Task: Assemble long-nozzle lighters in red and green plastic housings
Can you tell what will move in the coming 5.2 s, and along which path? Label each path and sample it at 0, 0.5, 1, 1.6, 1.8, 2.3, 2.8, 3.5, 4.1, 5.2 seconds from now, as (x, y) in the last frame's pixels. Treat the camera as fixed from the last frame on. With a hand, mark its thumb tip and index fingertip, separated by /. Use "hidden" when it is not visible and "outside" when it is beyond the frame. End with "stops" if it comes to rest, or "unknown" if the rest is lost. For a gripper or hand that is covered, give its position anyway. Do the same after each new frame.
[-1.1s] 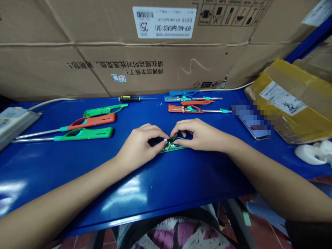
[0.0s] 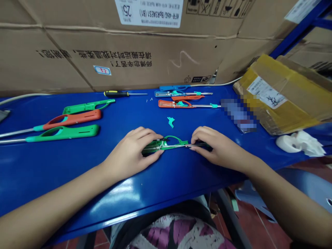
left hand: (161, 150)/(163, 140) (160, 149)/(162, 140) (159, 149)/(162, 140) (159, 149)/(162, 139) (158, 149)/(161, 139) (158, 149)/(159, 135) (159, 149)/(161, 138) (159, 149)/(160, 138) (159, 148)/(159, 136) (170, 149)/(173, 139)
right hand: (193, 148)/(193, 147) (189, 145)/(186, 144) (189, 146)/(184, 146) (188, 146)/(184, 143) (189, 146)/(184, 142) (190, 144)/(185, 146) (189, 145)/(186, 146) (190, 151)/(185, 145) (189, 145)/(184, 143) (187, 142)/(179, 142)

